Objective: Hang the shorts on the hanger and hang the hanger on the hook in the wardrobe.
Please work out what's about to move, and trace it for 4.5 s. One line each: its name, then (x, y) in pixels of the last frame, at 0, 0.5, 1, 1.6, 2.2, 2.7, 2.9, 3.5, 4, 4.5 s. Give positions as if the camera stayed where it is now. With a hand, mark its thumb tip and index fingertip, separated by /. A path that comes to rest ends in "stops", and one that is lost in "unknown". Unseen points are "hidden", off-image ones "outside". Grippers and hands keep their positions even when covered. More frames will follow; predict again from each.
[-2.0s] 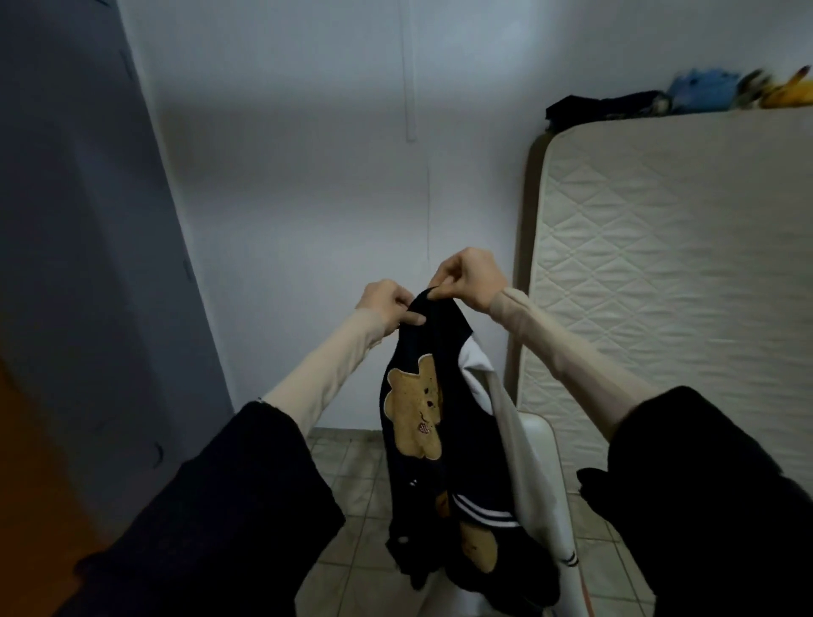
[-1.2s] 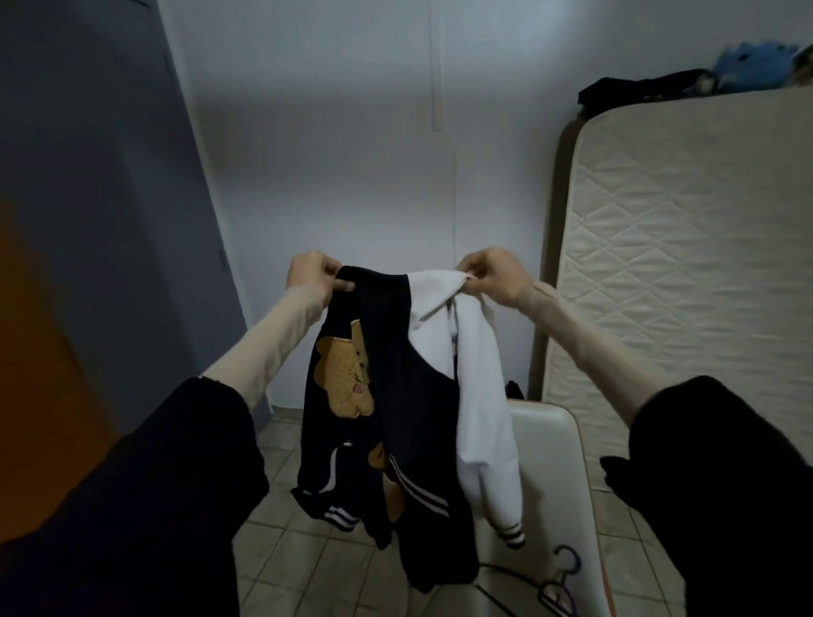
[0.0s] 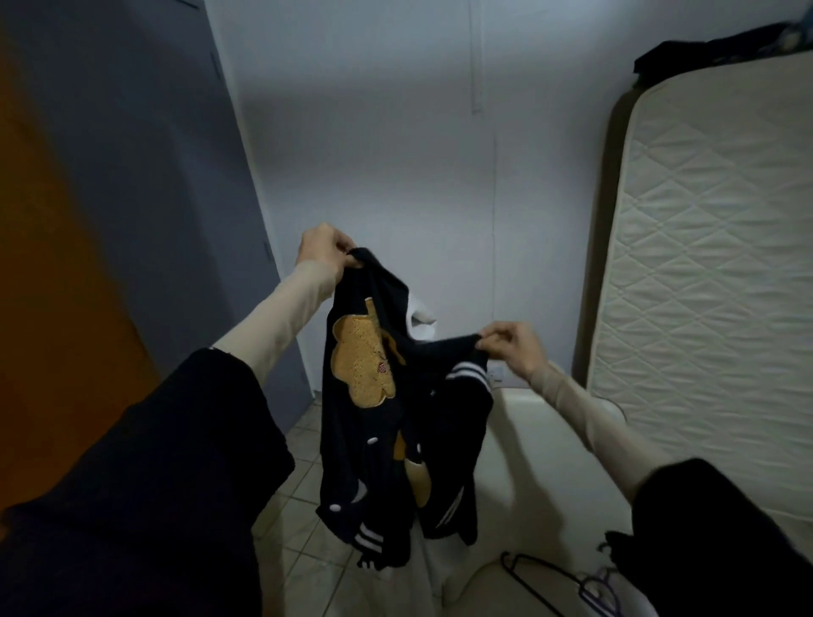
black and white jacket with teddy bear patches: (398, 413) (451, 449) (472, 422) (434, 401) (480, 507) (495, 534) (494, 537) (502, 569) (499, 572) (487, 542)
purple plastic hanger: (593, 594) (593, 594) (593, 594) (593, 594) (593, 594) (593, 594) (593, 594) (593, 594) (596, 582) (609, 523)
left hand: (356, 264)/(356, 256) (452, 315)/(446, 310) (451, 236)/(449, 238) (358, 239)/(356, 240) (417, 385)/(415, 391) (457, 486)/(452, 477) (494, 492)/(483, 473) (485, 473)/(484, 478) (479, 476)/(478, 480) (467, 420)/(466, 425)
right hand: (481, 350)/(480, 342) (459, 279)/(459, 271) (513, 389)/(504, 353) (530, 287)/(532, 293) (521, 369)/(533, 383) (517, 415)/(524, 421) (511, 426)/(514, 429) (570, 517)/(573, 512) (588, 573)/(594, 585) (586, 483)/(588, 483)

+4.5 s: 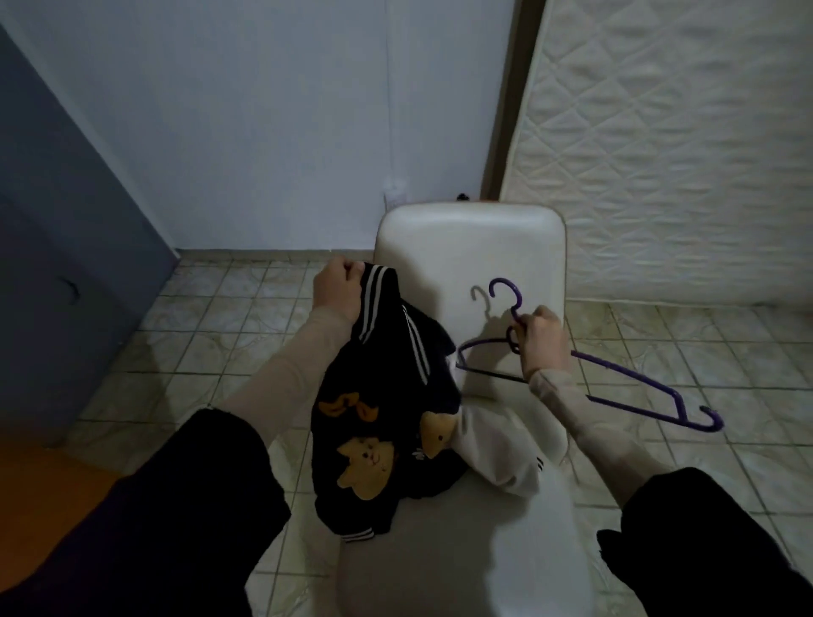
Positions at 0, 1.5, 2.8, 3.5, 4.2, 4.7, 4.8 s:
black and white jacket with teddy bear patches: (396, 413) (307, 377) (333, 347) (343, 356) (278, 246) (271, 300) (289, 309)
purple plastic hanger: (553, 369) (564, 137) outside outside hidden hidden hidden
left hand: (356, 261)/(357, 268) (205, 103)/(216, 116) (341, 58)/(347, 36) (380, 68)/(378, 44) outside outside outside
right hand: (515, 320)/(517, 317) (533, 79)/(532, 126) (488, 7)/(502, 54) outside (353, 178)/(372, 169) (469, 93)/(496, 107) (500, 72)/(516, 95)

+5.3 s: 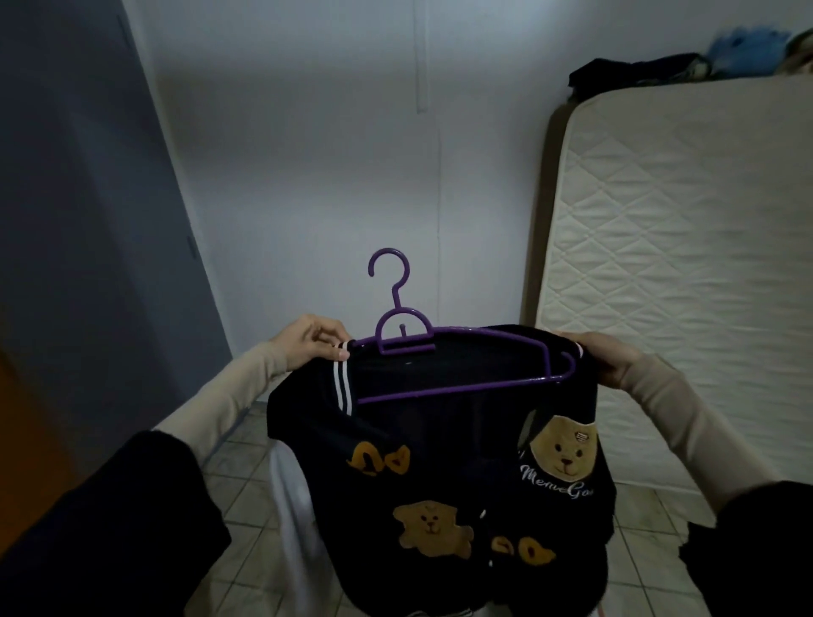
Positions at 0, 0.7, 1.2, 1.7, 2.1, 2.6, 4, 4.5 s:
black and white jacket with teddy bear patches: (451, 483) (444, 471) (452, 467) (469, 488) (479, 497) (460, 449) (500, 445) (498, 458)
purple plastic hanger: (406, 354) (440, 331) (467, 330) (479, 346) (485, 354) (488, 338) (508, 346) (497, 372)
left hand: (349, 362)/(351, 352) (384, 331)/(384, 321) (408, 328)/(409, 314) (423, 339)/(424, 321) (427, 339)/(427, 329) (442, 251)/(439, 241) (461, 344)/(461, 338) (458, 365)/(455, 366)
right hand: (548, 333)/(539, 343) (531, 312)/(537, 322) (511, 326)/(513, 316) (510, 341)/(516, 335) (507, 345)/(518, 342) (507, 338)/(526, 347) (521, 345)/(526, 343) (512, 364)/(518, 363)

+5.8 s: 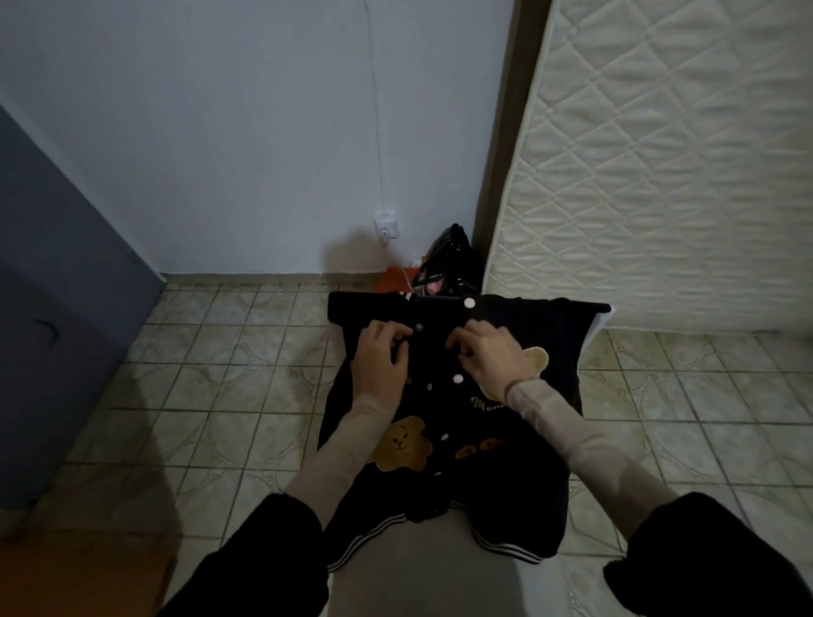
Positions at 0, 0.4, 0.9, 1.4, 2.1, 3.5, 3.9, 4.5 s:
left hand: (403, 342)/(409, 333) (413, 372)/(427, 352) (423, 387)/(427, 380) (418, 383)/(419, 380) (438, 373)/(439, 371) (446, 381)/(443, 373) (447, 383)/(447, 373) (415, 319)/(424, 305)
right hand: (459, 351)/(446, 335) (464, 381)/(457, 359) (473, 385)/(475, 389) (461, 381)/(467, 381) (449, 376)/(457, 371) (447, 373)/(451, 360) (447, 376)/(451, 362) (480, 299)/(460, 284)

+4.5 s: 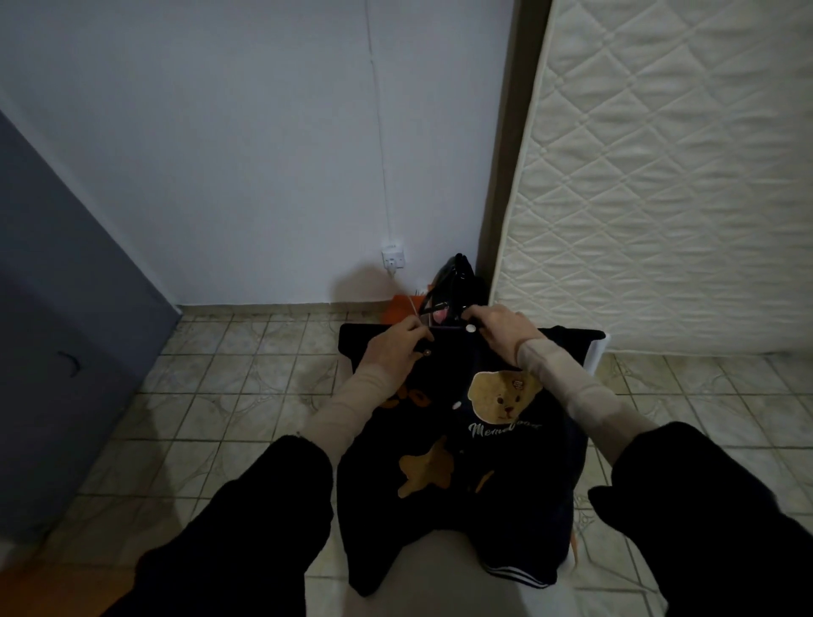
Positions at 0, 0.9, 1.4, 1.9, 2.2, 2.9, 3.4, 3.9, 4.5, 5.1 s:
purple plastic hanger: (447, 327) (464, 328) (461, 324) (462, 321) (461, 320) (464, 324) (464, 328) (455, 327) stops
left hand: (421, 349)/(429, 335) (440, 346)/(437, 340) (449, 341)/(444, 336) (454, 340)/(450, 333) (448, 340)/(449, 335) (438, 332)/(435, 326) (435, 338)/(436, 326) (461, 412)/(446, 401) (453, 396)/(441, 404) (434, 348)/(434, 331)
right hand: (482, 329)/(463, 315) (489, 364)/(490, 354) (468, 354)/(471, 344) (461, 347)/(465, 339) (461, 348)/(466, 340) (484, 360)/(479, 343) (478, 362)/(477, 351) (459, 354)/(462, 346) (457, 344)/(462, 336) (470, 346)/(465, 337)

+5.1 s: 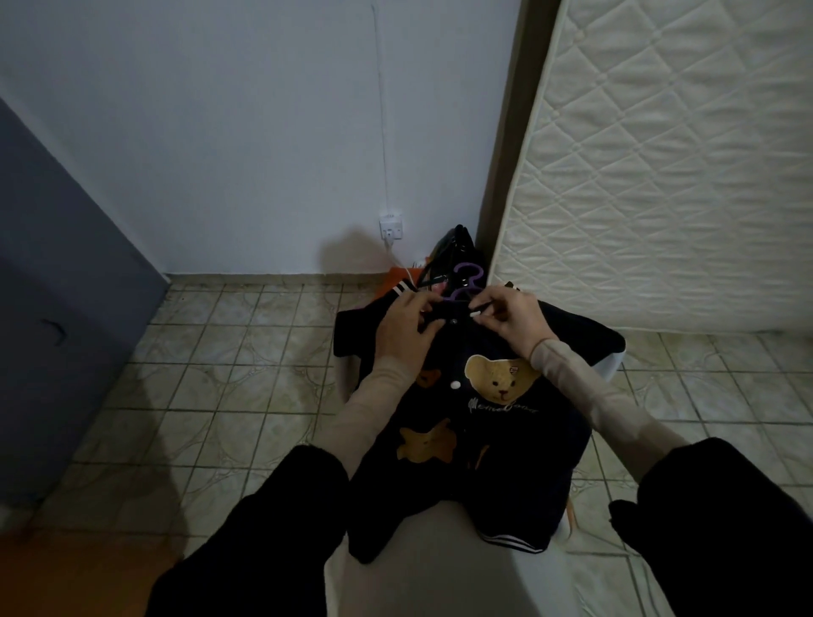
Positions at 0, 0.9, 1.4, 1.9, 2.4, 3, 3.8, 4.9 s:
black and white jacket with teddy bear patches: (464, 413) (465, 410) (467, 411) (466, 410) (466, 411) (466, 412) (468, 406) (441, 358)
purple plastic hanger: (461, 299) (465, 295) (466, 295) (466, 295) (464, 295) (464, 293) (471, 287) (457, 134)
left hand: (441, 320)/(441, 302) (459, 306)/(455, 303) (462, 319)/(455, 306) (460, 313)/(451, 303) (458, 308)/(450, 303) (451, 293)/(447, 285) (447, 282)/(444, 280) (395, 23)/(398, 47)
right hand: (478, 319)/(473, 309) (464, 316)/(464, 306) (465, 319)/(469, 308) (464, 317)/(464, 306) (459, 311)/(464, 305) (476, 297)/(473, 293) (484, 277)/(486, 274) (488, 73)/(481, 62)

